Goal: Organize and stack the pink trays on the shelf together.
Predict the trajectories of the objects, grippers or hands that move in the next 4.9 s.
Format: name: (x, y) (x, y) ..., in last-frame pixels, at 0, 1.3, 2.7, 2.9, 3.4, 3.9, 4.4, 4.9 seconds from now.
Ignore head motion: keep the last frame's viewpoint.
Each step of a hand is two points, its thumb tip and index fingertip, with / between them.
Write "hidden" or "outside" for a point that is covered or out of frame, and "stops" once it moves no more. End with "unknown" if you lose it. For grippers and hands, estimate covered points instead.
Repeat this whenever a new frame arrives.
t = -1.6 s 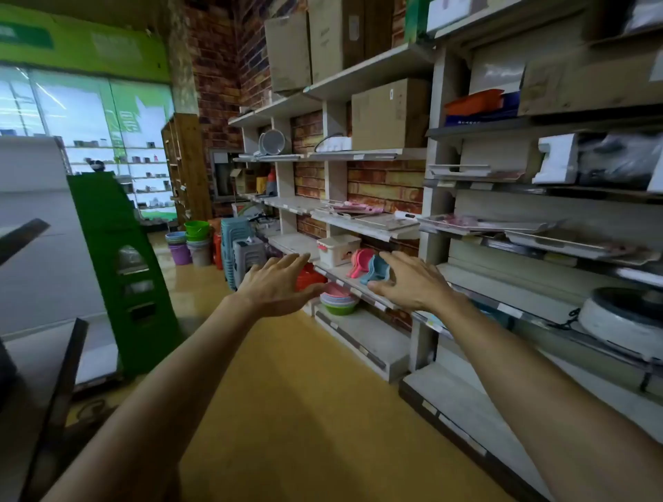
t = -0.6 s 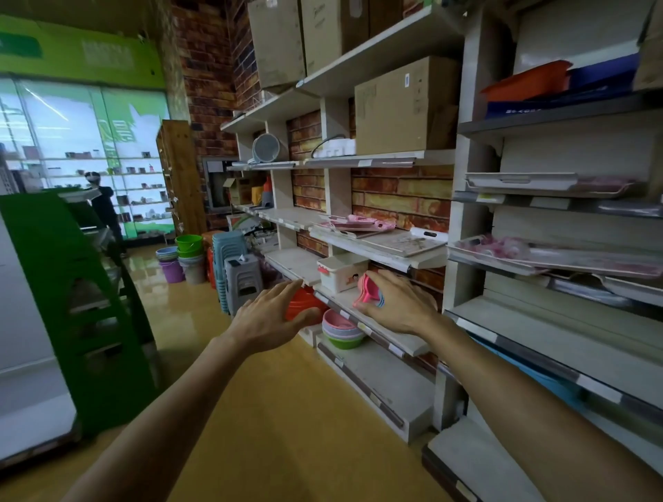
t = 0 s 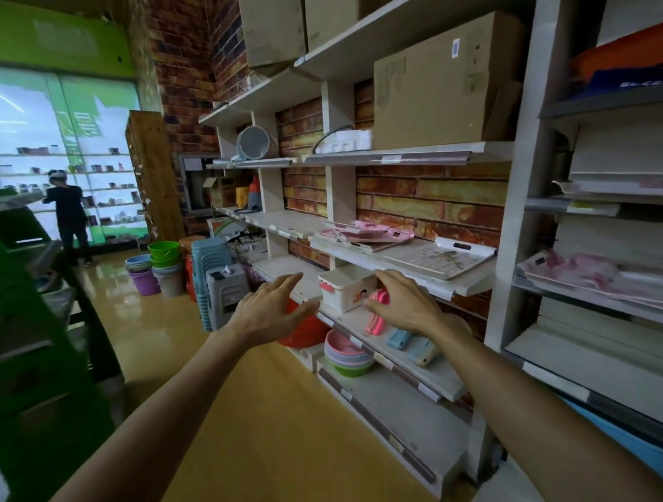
small pink floral tray: (360, 234) (360, 234) (365, 238) (365, 236) (370, 214) (373, 218) (370, 233) (367, 236)
left hand: (320, 300)/(303, 268) (298, 230)/(299, 223) (332, 210)/(336, 209) (334, 206)/(337, 206) (336, 198)/(341, 204) (351, 210)/(354, 210) (355, 224)/(354, 223) (354, 228)/(350, 228)
right hand: (362, 300)/(373, 270) (335, 226)/(339, 225) (366, 225)/(365, 227) (361, 221)/(365, 226) (370, 206)/(372, 211) (375, 208)/(373, 211) (377, 227)/(371, 231) (376, 233)/(371, 235)

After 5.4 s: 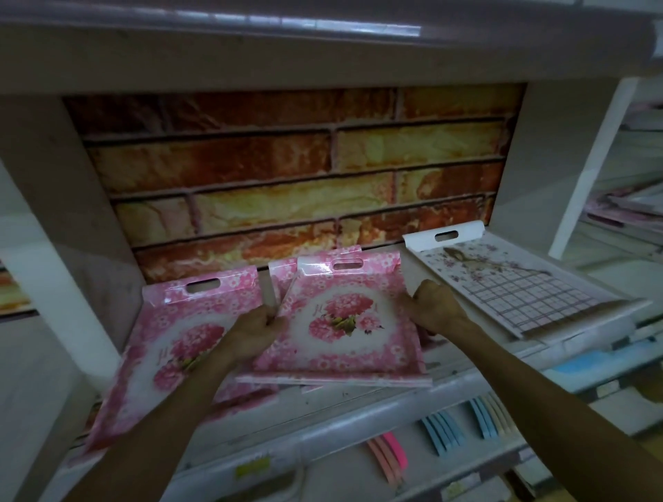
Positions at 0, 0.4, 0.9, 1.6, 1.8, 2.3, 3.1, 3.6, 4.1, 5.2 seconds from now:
small pink floral tray: (342, 320) (340, 321) (264, 307) (192, 340) (194, 344) (194, 348) (202, 344) (202, 344) (202, 344) hidden
small pink floral tray: (340, 381) (337, 382) (257, 394) (186, 421) (188, 419) (186, 420) hidden hidden hidden hidden
small pink floral tray: (286, 274) (286, 274) (286, 274) (286, 274) (286, 274) (286, 274) (286, 274) (345, 308) (346, 292) (198, 311)
left hand: (286, 315)/(282, 319) (283, 317)/(283, 329) (195, 306)/(193, 310) (110, 352)/(108, 356) (116, 357)/(114, 361) (118, 360)/(116, 362) (239, 287)/(247, 283) (287, 274)/(293, 270) (289, 281)/(278, 275) (127, 333)/(118, 329)
right hand: (394, 289)/(423, 306) (397, 298)/(415, 321) (328, 274)/(341, 298) (256, 302)/(271, 313) (256, 306)/(271, 317) (256, 311)/(267, 321) (388, 295)/(386, 302) (402, 312)/(425, 317) (408, 302)/(418, 299) (268, 296)/(277, 301)

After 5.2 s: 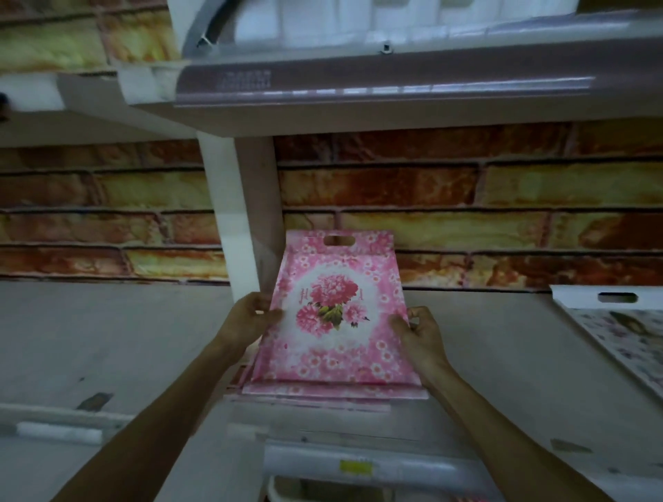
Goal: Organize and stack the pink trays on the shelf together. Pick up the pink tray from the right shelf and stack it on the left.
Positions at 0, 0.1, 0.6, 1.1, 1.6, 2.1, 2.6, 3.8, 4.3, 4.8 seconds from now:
small pink floral tray: (333, 311) (326, 315) (323, 331) (323, 339) (329, 317) stops
left hand: (280, 314)/(275, 309) (272, 323)/(268, 314) (268, 334)/(267, 327) (269, 333)/(267, 327) (303, 307)/(310, 308) (557, 326)/(581, 332) outside outside outside unknown
right hand: (393, 313)/(401, 320) (385, 314)/(393, 322) (378, 333)/(385, 342) (376, 340)/(385, 344) (423, 309)/(429, 329) outside unknown

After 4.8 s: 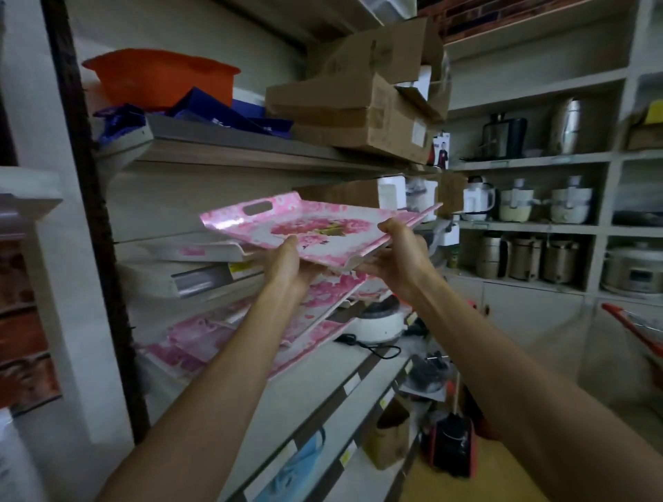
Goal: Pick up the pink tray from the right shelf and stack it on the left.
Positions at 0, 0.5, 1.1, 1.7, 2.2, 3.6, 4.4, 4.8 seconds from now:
large pink peony tray: (319, 229) (360, 263) (385, 345) (231, 465) outside outside outside outside
left hand: (310, 235)/(308, 228) (321, 281)/(328, 273) (329, 382)/(340, 370) outside outside outside outside (149, 271)/(160, 260)
right hand: (378, 231)/(366, 237) (510, 239)/(485, 271) (474, 305)/(461, 324) (342, 392)/(329, 415) (123, 461)/(113, 453) outside (117, 382)/(113, 385) (252, 314)/(248, 317)

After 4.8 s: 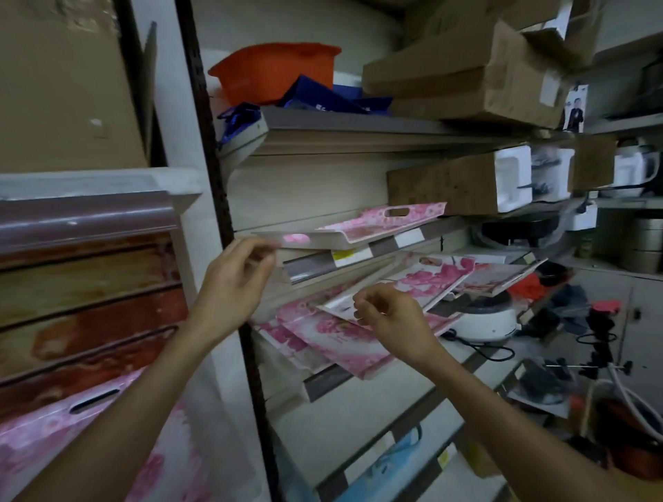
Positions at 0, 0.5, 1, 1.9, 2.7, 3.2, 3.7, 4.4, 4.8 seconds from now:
large pink peony tray: (347, 229) (361, 225) (367, 213) (426, 249) (398, 341) (304, 402) (182, 444) (93, 425) (88, 458)
left hand: (271, 257)/(280, 247) (355, 227)/(359, 227) (390, 192)/(399, 195) (533, 371)/(526, 361) (335, 328)/(344, 330) (205, 413)/(214, 396) (20, 496)/(42, 485) outside outside
right hand: (361, 303)/(357, 305) (416, 272)/(411, 276) (443, 198)/(424, 215) (516, 253)/(505, 257) (496, 311)/(485, 304) (382, 338)/(372, 332) (259, 360)/(250, 350) (197, 411)/(184, 389) (192, 442)/(176, 430)

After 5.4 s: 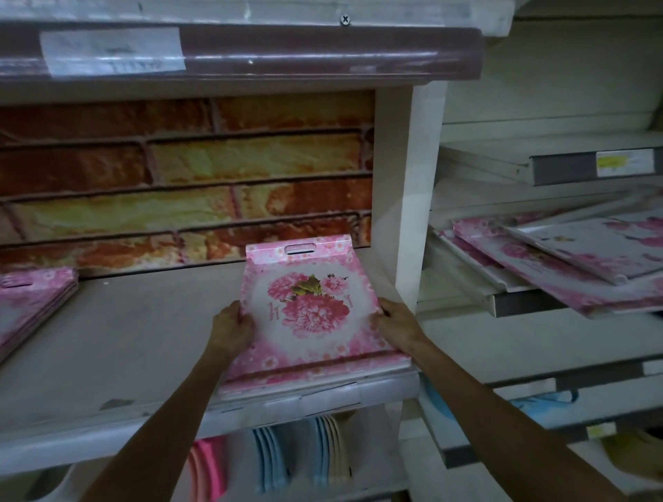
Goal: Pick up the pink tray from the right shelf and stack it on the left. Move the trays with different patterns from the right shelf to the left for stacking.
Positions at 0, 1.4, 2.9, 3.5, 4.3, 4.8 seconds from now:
large pink peony tray: (309, 308) (281, 277) stops
white tray with pink orchids: (601, 238) (601, 238) (608, 238) outside outside outside
left hand: (244, 316)/(247, 317) (549, 273)/(556, 272) (661, 251)/outside outside outside outside
right hand: (379, 315)/(366, 306) outside outside outside outside outside

